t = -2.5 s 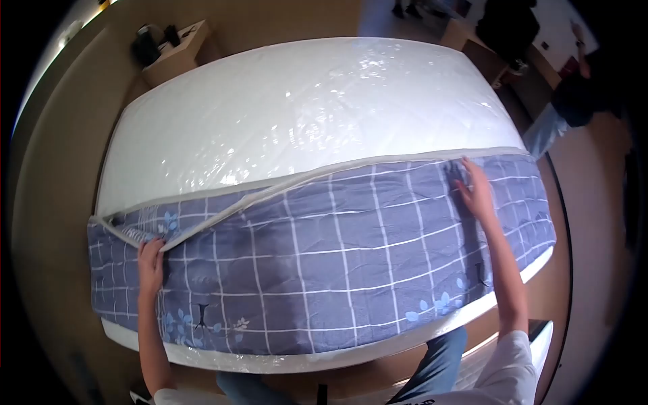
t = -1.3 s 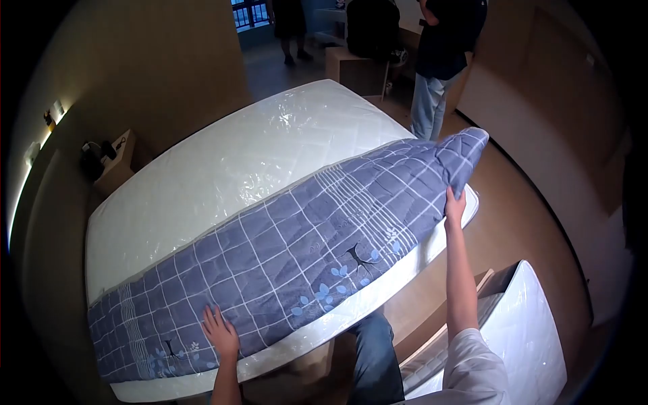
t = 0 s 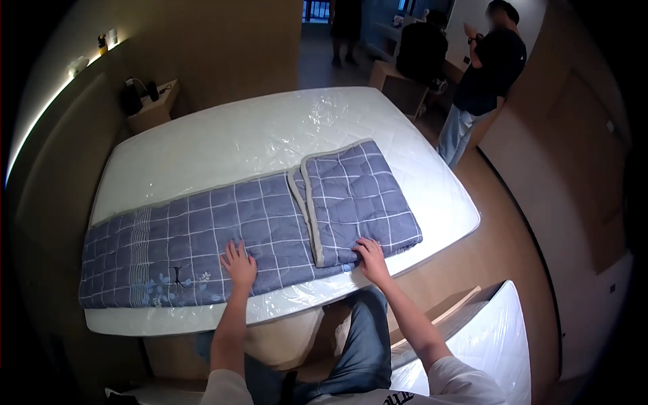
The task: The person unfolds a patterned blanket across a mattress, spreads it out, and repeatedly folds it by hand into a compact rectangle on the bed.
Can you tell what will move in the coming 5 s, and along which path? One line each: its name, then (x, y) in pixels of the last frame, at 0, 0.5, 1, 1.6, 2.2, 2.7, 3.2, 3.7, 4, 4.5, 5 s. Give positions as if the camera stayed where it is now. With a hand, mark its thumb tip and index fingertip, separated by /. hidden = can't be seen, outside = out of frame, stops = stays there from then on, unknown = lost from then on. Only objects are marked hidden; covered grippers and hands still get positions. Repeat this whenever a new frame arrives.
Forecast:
blue-gray checkered blanket: (258, 231) (250, 230) (245, 231) (259, 231) (259, 241) (241, 231) stops
left hand: (250, 257)/(241, 244) (331, 246)/(328, 241) (324, 247)/(313, 247) (310, 225)/(307, 226) (281, 231)/(280, 225) (249, 355)/(251, 357) (332, 399)/(329, 396) (326, 390)/(324, 389) (252, 327)/(262, 335) (218, 316)/(228, 328) (219, 319)/(227, 328)
right hand: (363, 259)/(358, 249) (391, 288)/(391, 282) (359, 254)/(354, 264) (354, 257)/(353, 259) (345, 266)/(348, 268) (344, 328)/(343, 327) (330, 395)/(326, 387) (310, 344)/(308, 347) (333, 285)/(328, 304) (332, 283)/(332, 298) (332, 284)/(331, 296)

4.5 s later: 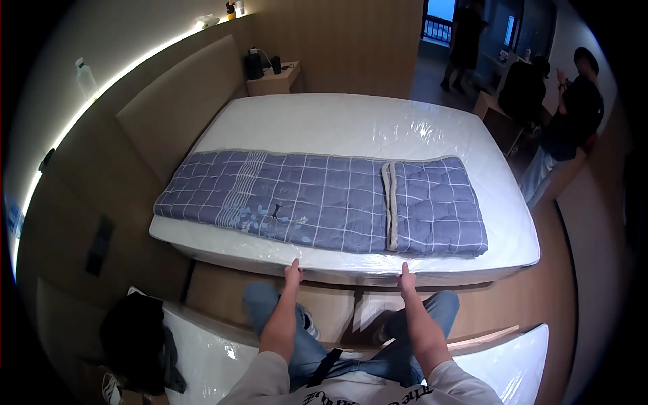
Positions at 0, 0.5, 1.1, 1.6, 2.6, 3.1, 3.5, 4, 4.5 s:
blue-gray checkered blanket: (329, 202) (329, 202) (329, 202) (329, 202) (329, 202) (329, 202) (329, 202) (339, 206) (347, 205)
left hand: (296, 257)/(299, 270) (296, 259)/(299, 269) (317, 258)/(322, 273) (321, 263)/(326, 273) unknown
right hand: (406, 261)/(400, 275) (405, 262)/(400, 273) (399, 271)/(398, 277) (550, 395)/(507, 391) unknown

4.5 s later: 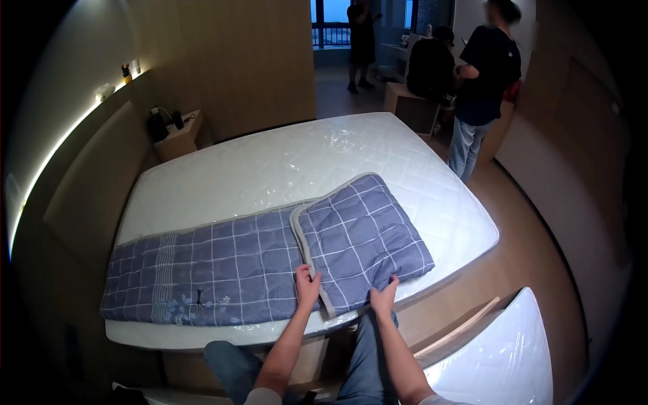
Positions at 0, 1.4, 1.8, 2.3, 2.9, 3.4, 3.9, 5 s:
left hand: (320, 273)/(308, 266) (311, 285)/(302, 272) (296, 242)/(297, 239) (299, 242)/(292, 226) (297, 287)/(290, 272) (326, 322)/(319, 302) (309, 332)/(311, 310) (138, 319)/(147, 321)
right hand: (374, 285)/(395, 276) (389, 276)/(391, 276) (417, 265)/(417, 267) (418, 262)/(439, 253) (395, 261)/(406, 246) (347, 298)/(352, 280) (354, 309)/(353, 282) (340, 297)/(328, 285)

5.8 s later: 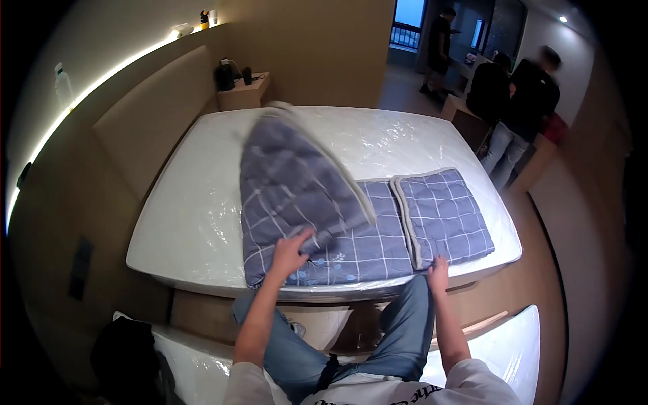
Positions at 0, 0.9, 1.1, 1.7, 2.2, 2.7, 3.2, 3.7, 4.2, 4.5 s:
blue-gray checkered blanket: (354, 218) (372, 229) (374, 229) (371, 229) (370, 229) (374, 224) (375, 229) (368, 227) (372, 229) (373, 227)
left hand: (308, 256)/(309, 231) (274, 278)/(277, 268) (266, 274)/(271, 267) (265, 277)/(264, 277) (265, 290)/(255, 286) (288, 244)/(277, 228) (269, 260)/(249, 252) (244, 260)/(244, 258) (259, 268)/(243, 257) (293, 289)/(285, 269)
right hand: (432, 267)/(436, 256) (391, 250)/(388, 249) (388, 263)/(384, 264) (387, 263)/(385, 264) (389, 268)/(400, 258) (371, 255)/(379, 241) (376, 244)/(377, 235) (346, 229)/(347, 213) (363, 239)/(370, 230) (371, 246)/(375, 242)

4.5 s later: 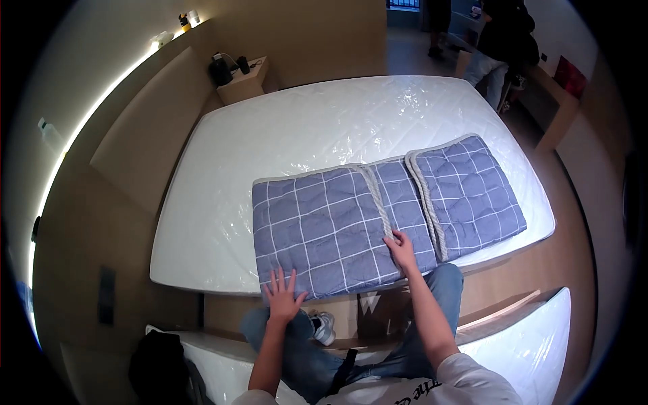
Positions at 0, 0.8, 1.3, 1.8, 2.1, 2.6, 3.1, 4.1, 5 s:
blue-gray checkered blanket: (389, 216) (387, 219) (382, 221) (380, 214) (387, 213) (392, 215) (404, 218) (421, 209) (413, 207)
left hand: (304, 293)/(293, 273) (270, 274)/(251, 264) (303, 288)/(295, 271) (339, 274)/(329, 253) (302, 210)/(289, 194) (313, 217)/(296, 205) (391, 222)/(386, 209) (434, 177)/(427, 169) (404, 168)/(387, 161)
right hand: (386, 239)/(392, 232) (383, 265)/(391, 268) (386, 266)/(399, 260) (359, 245)/(368, 227) unknown

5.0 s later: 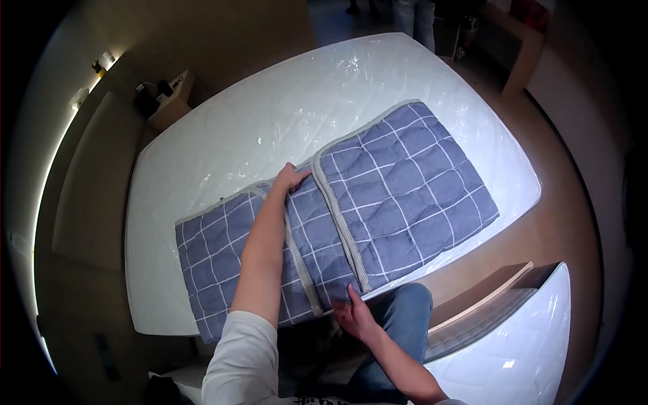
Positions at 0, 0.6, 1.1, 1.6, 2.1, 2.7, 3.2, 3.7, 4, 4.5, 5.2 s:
blue-gray checkered blanket: (329, 221) (330, 219) (331, 219) (323, 222) (328, 223) (327, 226) (316, 236) stops
left hand: (311, 174)/(293, 168) (301, 155)/(297, 162) (302, 162)/(287, 160) (318, 197)/(306, 210) (325, 182)/(304, 193) (310, 294)/(298, 288) (253, 328)/(262, 320) (249, 309)/(262, 311) (253, 319)/(267, 313) (278, 297)/(288, 286) (319, 299)/(344, 288)
right hand: (351, 289)/(334, 298) (349, 292)/(345, 287) (359, 290)/(350, 293) (325, 268)/(344, 254) (328, 244)/(343, 244) (327, 258)/(342, 238) (327, 280)/(341, 250) (322, 291)/(323, 276) (436, 248)/(448, 248) (408, 243)/(409, 246) (407, 250)/(413, 251)

